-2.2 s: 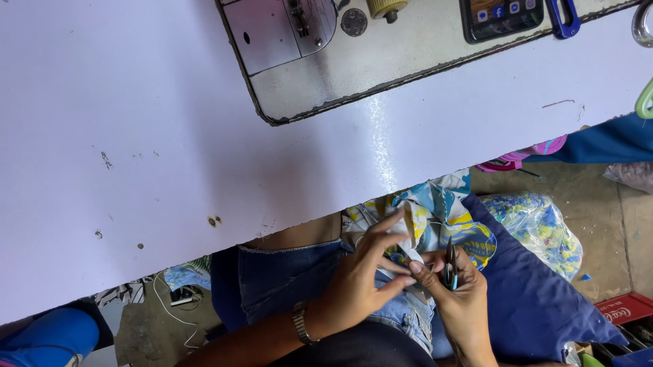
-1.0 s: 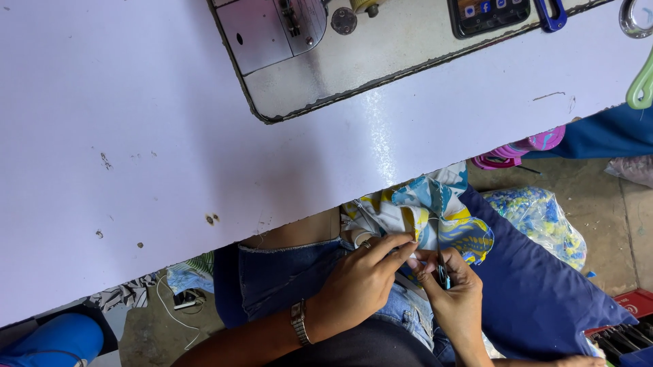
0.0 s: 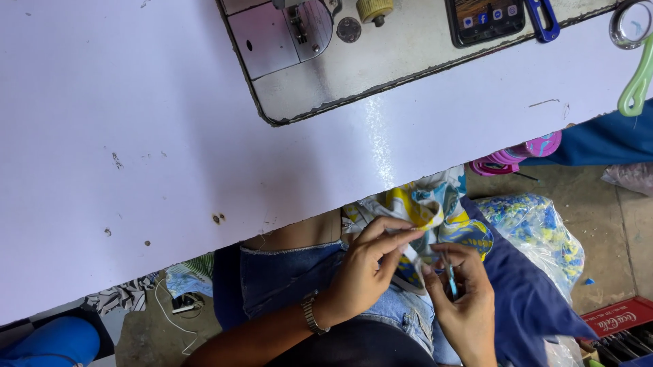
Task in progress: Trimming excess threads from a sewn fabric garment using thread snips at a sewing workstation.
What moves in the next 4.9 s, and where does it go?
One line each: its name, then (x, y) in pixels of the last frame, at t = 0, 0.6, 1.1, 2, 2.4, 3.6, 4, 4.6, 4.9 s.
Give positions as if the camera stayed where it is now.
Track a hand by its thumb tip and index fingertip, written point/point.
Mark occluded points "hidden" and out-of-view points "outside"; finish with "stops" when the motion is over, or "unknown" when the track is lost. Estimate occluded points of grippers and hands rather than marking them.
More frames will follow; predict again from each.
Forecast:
light blue thread snips: (450, 277) (440, 277) (433, 270) (435, 272) (437, 275) (443, 276) (440, 274) stops
left hand: (400, 246)/(424, 229) (413, 255)/(424, 229) (410, 254)/(429, 232) (414, 257)/(433, 235) (412, 259)/(431, 228) (416, 265)/(431, 229) (414, 264)/(427, 225) (411, 264)/(423, 224) (412, 270)/(425, 230)

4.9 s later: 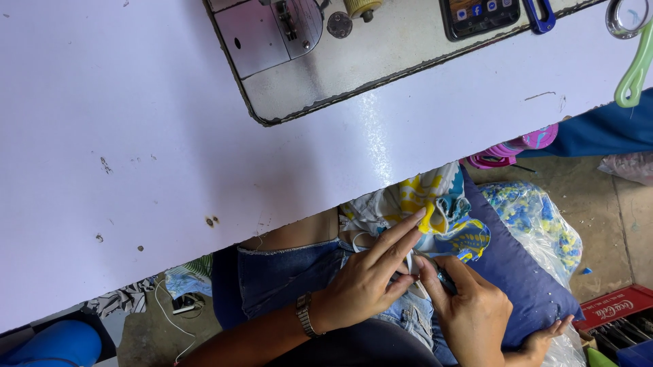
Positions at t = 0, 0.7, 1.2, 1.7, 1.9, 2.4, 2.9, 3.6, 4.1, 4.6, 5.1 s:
white, yellow and blue patterned garment: (421, 211) (425, 216) (427, 226) outside outside (408, 245) (384, 227) (383, 236) (391, 227) (384, 225) (379, 225)
light blue thread snips: (436, 270) (459, 254) (475, 263) (560, 257) (587, 233) (465, 277) (445, 248) (491, 255) (446, 288) stops
left hand: (410, 268)/(422, 228) (405, 291)/(394, 228) (405, 261)/(391, 263) outside outside (405, 258)/(437, 260) (393, 269)/(432, 277) (393, 261)/(423, 255) (415, 259)/(441, 236) (419, 264)/(444, 242) (418, 266)/(439, 239)
right hand: (422, 264)/(430, 270) (409, 250)/(441, 263) (418, 252)/(451, 272) (432, 323)/(506, 311) (505, 270)/(551, 270) (477, 263)/(439, 282) (424, 242)/(426, 231) (458, 247)/(464, 228) (429, 292)/(438, 268) (428, 281)/(439, 262) (431, 280)/(441, 265)

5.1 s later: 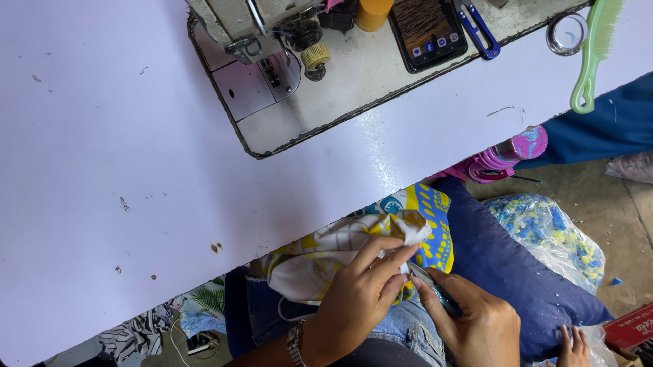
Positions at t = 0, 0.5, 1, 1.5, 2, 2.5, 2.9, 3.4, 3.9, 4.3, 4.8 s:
white, yellow and blue patterned garment: (362, 236) (361, 238) (361, 236) (360, 236) (361, 235) (361, 235) (361, 236) (363, 234) (361, 237) (366, 236) (380, 233)
light blue thread snips: (435, 288) (434, 288) (436, 287) (435, 287) (434, 287) (434, 286) (432, 285) (435, 285) (437, 268) (433, 283) (437, 289)
left hand: (401, 273)/(416, 244) (401, 274)/(418, 245) (399, 275)/(414, 238) (403, 276)/(413, 235) (399, 278)/(414, 236) (403, 281)/(407, 226) (404, 283)/(409, 228) (411, 291)/(406, 227) (413, 292)/(399, 221) (400, 283)/(411, 271) (401, 275)/(411, 254)
right hand: (419, 286)/(428, 272) (419, 288)/(427, 272) (420, 289)/(429, 273) (421, 287)/(430, 272) (418, 285)/(425, 270) (419, 285)/(427, 268) (415, 283)/(424, 268) (420, 287)/(427, 272) (401, 271)/(418, 273) (406, 278)/(418, 283) (398, 284)/(412, 284)

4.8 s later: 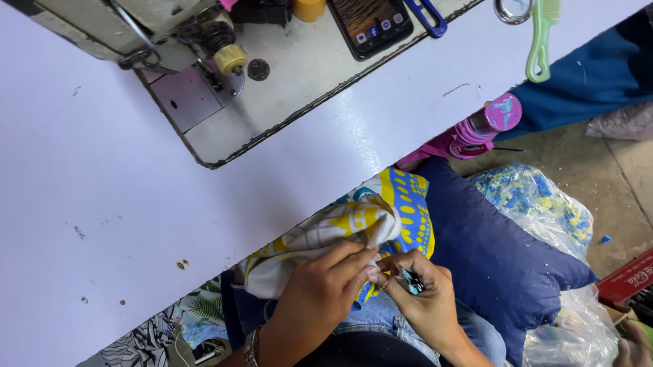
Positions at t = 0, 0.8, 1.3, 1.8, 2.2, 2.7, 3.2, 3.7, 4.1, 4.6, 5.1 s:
white, yellow and blue patterned garment: (347, 229) (332, 228) (323, 233) (320, 236) (318, 236) (316, 238) stops
light blue thread snips: (409, 278) (402, 278) (402, 273) (401, 272) (404, 274) (399, 273) stops
left hand: (369, 270)/(378, 247) (366, 257)/(368, 235) (358, 259)/(367, 236) (358, 257)/(367, 237) (360, 258)/(360, 231) (354, 260)/(360, 232) (353, 260)/(357, 230) (353, 263)/(353, 229) (351, 265)/(353, 230) (353, 268)/(351, 232) (352, 268)/(355, 235)
right hand: (371, 277)/(385, 276) (388, 285)/(394, 272) (385, 279)/(398, 267) (385, 274)/(399, 270) (388, 274)/(400, 270) (379, 273)/(392, 271) (382, 272)/(397, 275) (381, 273)/(393, 271) stops

